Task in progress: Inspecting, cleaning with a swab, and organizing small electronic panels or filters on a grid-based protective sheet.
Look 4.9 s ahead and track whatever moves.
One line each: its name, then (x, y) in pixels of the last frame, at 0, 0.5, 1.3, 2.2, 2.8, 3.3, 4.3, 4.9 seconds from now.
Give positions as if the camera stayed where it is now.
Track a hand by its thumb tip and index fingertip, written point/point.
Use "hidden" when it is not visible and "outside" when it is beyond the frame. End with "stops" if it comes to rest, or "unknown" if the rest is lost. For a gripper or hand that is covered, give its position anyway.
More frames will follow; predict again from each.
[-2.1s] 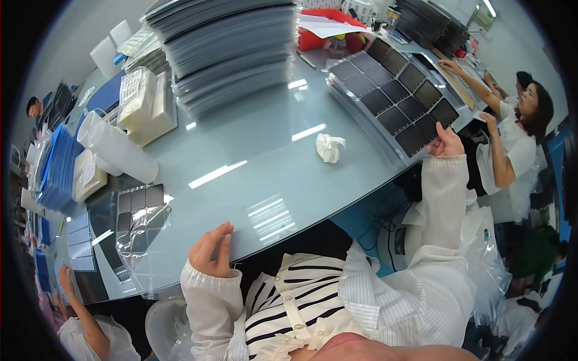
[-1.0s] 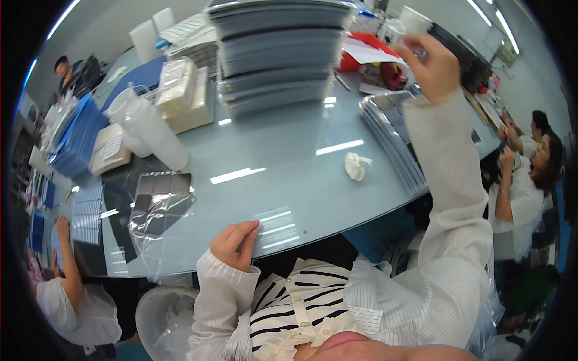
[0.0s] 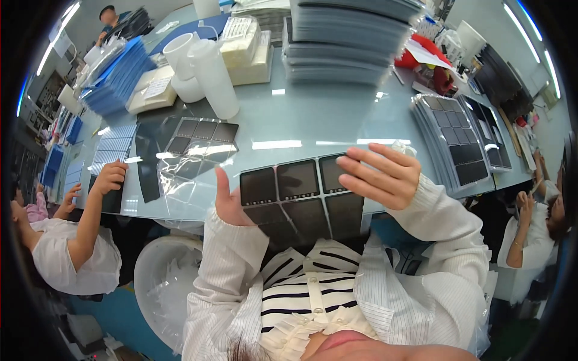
clear sheet with grid of dark panels: (303, 199) (310, 197) (334, 206) (322, 198) (305, 197) (301, 196) (287, 182) (279, 183)
left hand: (221, 168)/(272, 159) (262, 210)/(256, 181) (263, 218)/(251, 184) (251, 205)/(239, 173) (230, 199)/(220, 169) (222, 201)/(218, 173) (220, 227)/(230, 216) (217, 230)/(219, 233)
right hand: (358, 179)/(347, 172) (375, 187)/(370, 185) (396, 192)/(393, 193) (388, 187)/(387, 190) (375, 196)/(375, 195) (372, 192)/(370, 187) (371, 173)/(365, 165) (363, 172)/(359, 164)

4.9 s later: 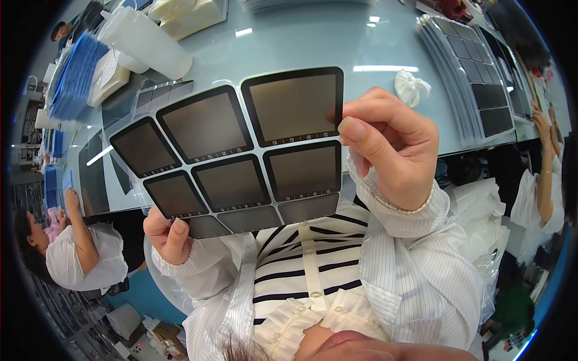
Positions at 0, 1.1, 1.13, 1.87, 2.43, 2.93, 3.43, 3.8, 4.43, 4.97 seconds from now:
clear sheet with grid of dark panels: (226, 158) (201, 150) (199, 149) (212, 135) (198, 127) (196, 120) (198, 115) (202, 112) (260, 110) (293, 110)
left hand: (178, 223)/(185, 222) (151, 206)/(170, 196) (152, 206)/(171, 195) (184, 214)/(176, 182) (163, 203)/(163, 189) (150, 208)/(152, 175) (164, 201)/(144, 163) (161, 198)/(141, 165) (190, 197)/(170, 156) (241, 177)/(219, 144)
right hand: (347, 130)/(339, 116) (307, 72)/(291, 55) (307, 70)/(290, 53) (328, 22)/(313, 12) (330, 6)/outside outside outside outside outside (325, 30)/(327, 35)

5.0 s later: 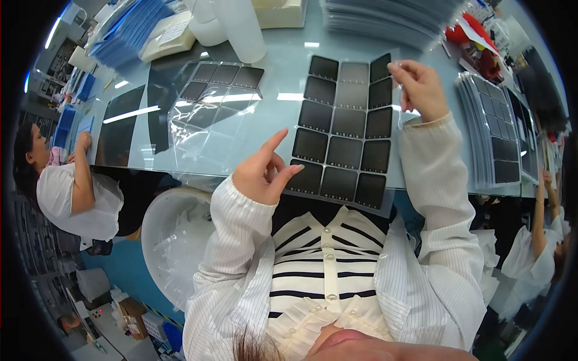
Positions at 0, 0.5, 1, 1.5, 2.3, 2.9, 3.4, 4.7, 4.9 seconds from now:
clear sheet with grid of dark panels: (348, 124) (349, 124) (351, 124) (346, 122) (347, 120) (346, 120) (348, 137) (343, 143) (336, 153)
small bunch of dark panels: hidden hidden hidden (348, 172) (352, 153) (355, 141) (324, 124) (359, 102) hidden
mostly empty clear sheet with a few panels: (212, 106) (191, 105) (196, 100) stops
dark translucent film sheet: (165, 95) (201, 89) stops
left hand: (291, 167)/(282, 131) (215, 143)/(204, 120) (314, 162)/(307, 149) (346, 178)/(334, 179) (369, 162)/(336, 161) (354, 156)/(334, 160) (321, 118)/(311, 140) (360, 107)/(341, 114) (383, 110)/(357, 118)
right hand: (393, 65)/(390, 70) (394, 115)/(388, 115) (382, 183)/(380, 187) (379, 180)/(376, 185) (371, 184)/(362, 170) (369, 153)/(374, 160) (383, 166)/(392, 168) (379, 152)/(377, 133) (377, 136)/(374, 125)

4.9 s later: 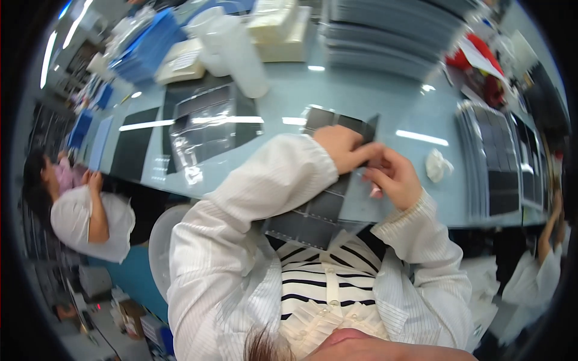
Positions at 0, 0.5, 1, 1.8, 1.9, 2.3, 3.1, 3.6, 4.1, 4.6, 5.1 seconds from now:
clear sheet with grid of dark panels: (331, 188) (346, 179) (342, 178) (350, 178) (349, 177) (338, 178) (343, 157) (347, 157) (347, 159) (342, 164) (338, 169)
small bunch of dark panels: hidden hidden hidden (383, 128) (376, 129) (356, 113) (148, 165) hidden hidden hidden hidden
left hand: (377, 148)/(354, 154) (380, 141)/(356, 149) (370, 143)/(354, 149) (377, 120)/(366, 125) (380, 118)/(368, 122) (370, 125)/(352, 129) (137, 163)/(154, 159) (185, 179)/(193, 188) (208, 193)/(212, 199) (290, 215)/(300, 239) (275, 234)/(292, 250)
right hand: (371, 172)/(369, 162) (383, 169)/(376, 159) (378, 166)/(371, 154) (389, 140)/(392, 136) (382, 138)/(383, 133) (371, 137)/(365, 129) (389, 123)/(387, 115) (394, 122)/(391, 115) (396, 118)/(389, 119) (393, 131)/(383, 123) (400, 133)/(387, 118)

